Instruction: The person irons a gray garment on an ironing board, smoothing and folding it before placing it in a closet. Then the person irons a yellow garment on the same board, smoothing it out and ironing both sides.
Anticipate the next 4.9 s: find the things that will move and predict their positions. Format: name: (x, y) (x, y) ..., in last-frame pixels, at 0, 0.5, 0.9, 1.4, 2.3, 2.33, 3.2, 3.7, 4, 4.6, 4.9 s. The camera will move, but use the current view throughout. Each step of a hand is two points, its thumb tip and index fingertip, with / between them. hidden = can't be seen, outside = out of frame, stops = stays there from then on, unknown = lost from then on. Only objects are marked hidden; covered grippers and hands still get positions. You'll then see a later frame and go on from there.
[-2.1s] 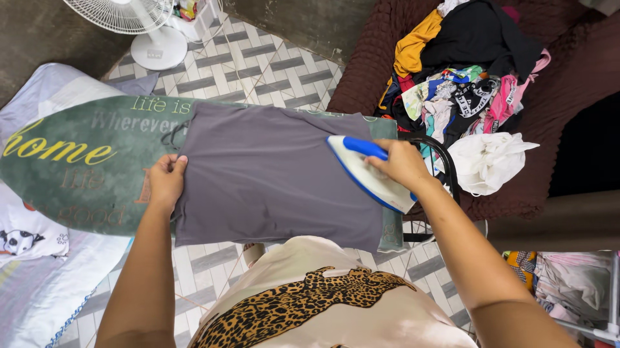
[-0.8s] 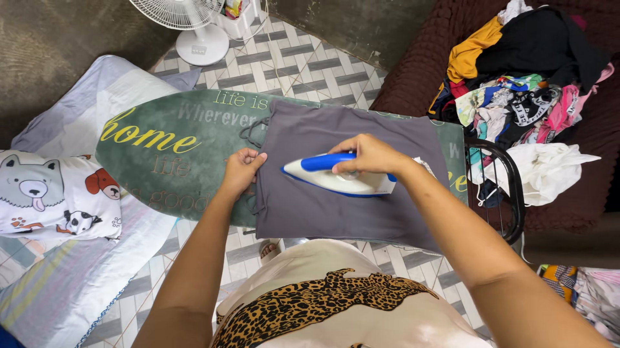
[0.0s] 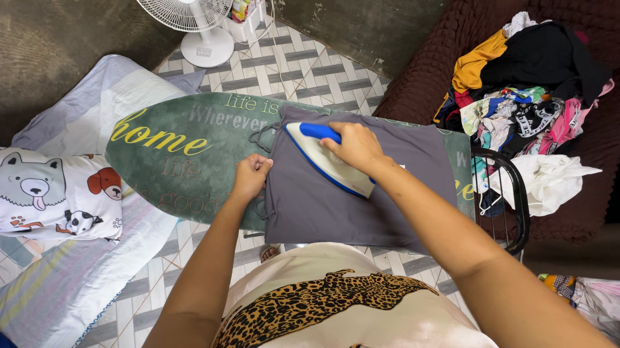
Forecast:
gray camisole top: (354, 182) (355, 182) (354, 182) (355, 183) (343, 180) (343, 180) (341, 179) (340, 181) (345, 181) (341, 181) (340, 182)
blue and white iron: (331, 159) (325, 153) (325, 161) (330, 164) (415, 183) (424, 182) (415, 178) (385, 182) (424, 186) (384, 189) (354, 185)
left hand: (271, 160)/(271, 165) (271, 162)/(271, 165) (271, 162)/(272, 165) (271, 161)/(271, 165) (256, 153)/(252, 157) (255, 153)/(251, 157) (253, 151)/(252, 158) (256, 152)/(252, 160) (258, 153)/(254, 160) (254, 151)/(251, 159) (257, 155)/(254, 160)
right hand: (322, 142)/(327, 131) (314, 133)/(323, 127) (315, 147)/(321, 135) (322, 153)/(326, 137) (411, 180)/(407, 163) (421, 179)/(418, 163) (412, 168)/(415, 154) (379, 181)/(380, 158) (417, 183)/(415, 165) (377, 193)/(371, 173) (346, 184)/(341, 164)

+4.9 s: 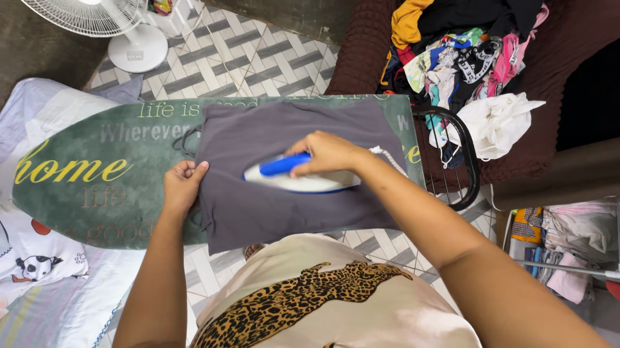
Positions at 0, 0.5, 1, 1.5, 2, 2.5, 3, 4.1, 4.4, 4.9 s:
gray camisole top: (298, 172) (305, 170) (301, 171) (291, 168) (284, 164) (297, 158) (297, 158) (306, 174) (307, 179) (312, 147)
blue and white iron: (302, 173) (294, 170) (388, 166) (415, 166) (468, 104) (479, 130) (479, 125) (476, 138) stops
left hand: (205, 163)/(205, 168) (208, 161)/(208, 169) (203, 160)/(204, 168) (196, 157)/(194, 163) (223, 142)/(207, 129) (303, 162)/(300, 143) (340, 175)/(345, 151) (222, 147)/(194, 130) (219, 152)/(216, 143) (229, 115)/(227, 98)
right hand: (292, 175)/(286, 155) (288, 171)/(283, 151) (384, 165)/(377, 149) (406, 165)/(402, 151) (459, 121)/(474, 105) (463, 148)/(476, 139) (454, 143)/(477, 136) (379, 134)/(391, 131) (382, 130)/(383, 124) (393, 104)/(396, 87)

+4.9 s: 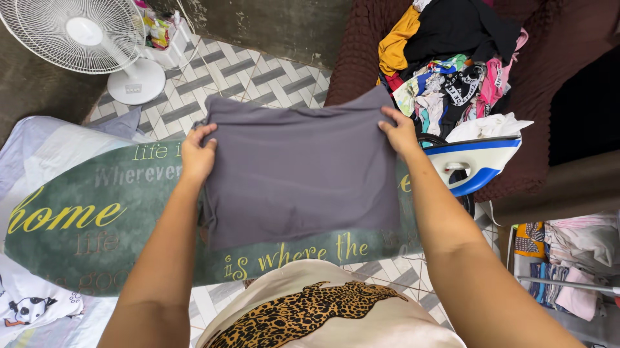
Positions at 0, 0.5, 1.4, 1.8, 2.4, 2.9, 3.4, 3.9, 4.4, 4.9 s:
blue and white iron: (467, 164) (467, 164) (467, 164) (467, 164) (472, 135) (413, 212) (397, 195) (376, 207) (352, 207) (342, 221)
left hand: (215, 142)/(212, 125) (202, 190)/(191, 199) (257, 200)/(248, 183) (296, 227)/(295, 213) (375, 243)/(386, 222) (315, 225)/(325, 216) (312, 235)/(324, 226) (238, 184)/(222, 176) (213, 195)/(208, 202) (217, 199)/(208, 201)
right hand: (379, 123)/(382, 106) (373, 190)/(389, 188) (357, 189)/(368, 168) (382, 199)/(411, 180) (454, 145)/(473, 141) (395, 204)/(394, 190) (383, 188)/(387, 174) (363, 209)/(361, 191) (343, 199)/(347, 184) (336, 222)/(333, 205)

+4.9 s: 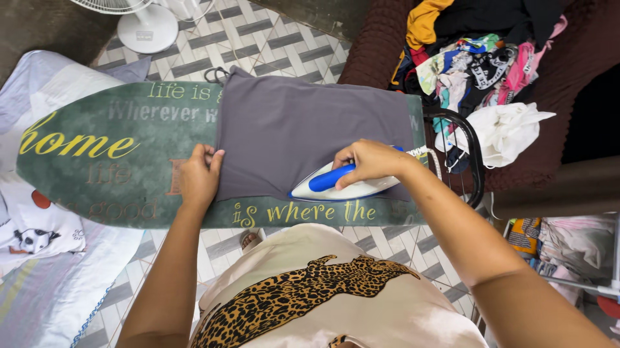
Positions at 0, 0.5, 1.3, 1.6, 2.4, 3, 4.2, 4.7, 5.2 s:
gray camisole top: (312, 137) (325, 136) (326, 133) (326, 137) (329, 136) (329, 138) (330, 133) stops
blue and white iron: (346, 180) (335, 172) (303, 169) (296, 174) (297, 185) (301, 183) (457, 142) (449, 171) (446, 174)
left hand: (221, 151)/(211, 153) (241, 178)/(219, 181) (236, 191)/(221, 193) (234, 192)/(219, 194) (232, 193)/(229, 191) (234, 194)/(230, 193) (379, 199)/(380, 186) (383, 206)/(389, 195) (321, 193)/(314, 189)
right hand: (337, 187)/(336, 171) (332, 162)/(332, 155) (294, 169)/(298, 155) (285, 172)/(294, 157) (287, 188)/(287, 172) (291, 186)/(293, 170) (459, 118)/(456, 118) (439, 159)/(439, 156) (430, 168)/(429, 163)

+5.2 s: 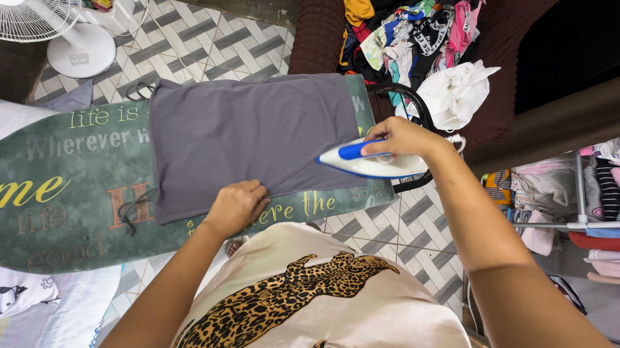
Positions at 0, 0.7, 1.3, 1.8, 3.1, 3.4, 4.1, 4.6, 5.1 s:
gray camisole top: (254, 143) (254, 143) (254, 143) (254, 143) (258, 137) (254, 136) (242, 147) (262, 179) (257, 168)
blue and white iron: (373, 159) (367, 160) (354, 167) (416, 82) (417, 123) stops
left hand: (268, 201)/(260, 198) (292, 192)/(284, 152) (289, 199)/(283, 152) (309, 194)/(305, 148) (290, 191)/(297, 173) (223, 192)/(212, 177) (56, 152)/(81, 161) (153, 127)/(149, 137) (131, 110)/(122, 107)
right hand: (365, 155)/(365, 150) (359, 166)/(359, 152) (347, 173)/(348, 166) (416, 94)/(427, 78) (342, 178)/(338, 167) (370, 129)/(368, 121) (433, 73)/(428, 70) (341, 95)/(342, 100) (340, 88)/(342, 92)

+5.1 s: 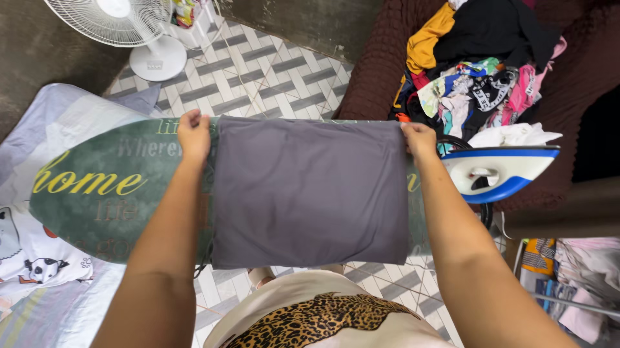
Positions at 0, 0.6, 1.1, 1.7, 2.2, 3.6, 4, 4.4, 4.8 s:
gray camisole top: (310, 191) (309, 159) (306, 133) (302, 192) (305, 186) (313, 195) (308, 206) stops
left hand: (205, 113)/(198, 108) (222, 84)/(215, 96) (195, 123)/(190, 124) (211, 207)/(198, 208) (257, 238)/(260, 232) (270, 149)/(269, 125) (227, 160)/(227, 153) (220, 194)/(226, 191) (251, 180)/(257, 156)
right hand: (402, 125)/(403, 128) (414, 96)/(413, 101) (422, 119)/(432, 110) (400, 213)/(411, 204) (404, 212)/(407, 211) (378, 147)/(371, 131) (396, 174)/(394, 169) (400, 198)/(390, 191) (354, 173)/(355, 159)

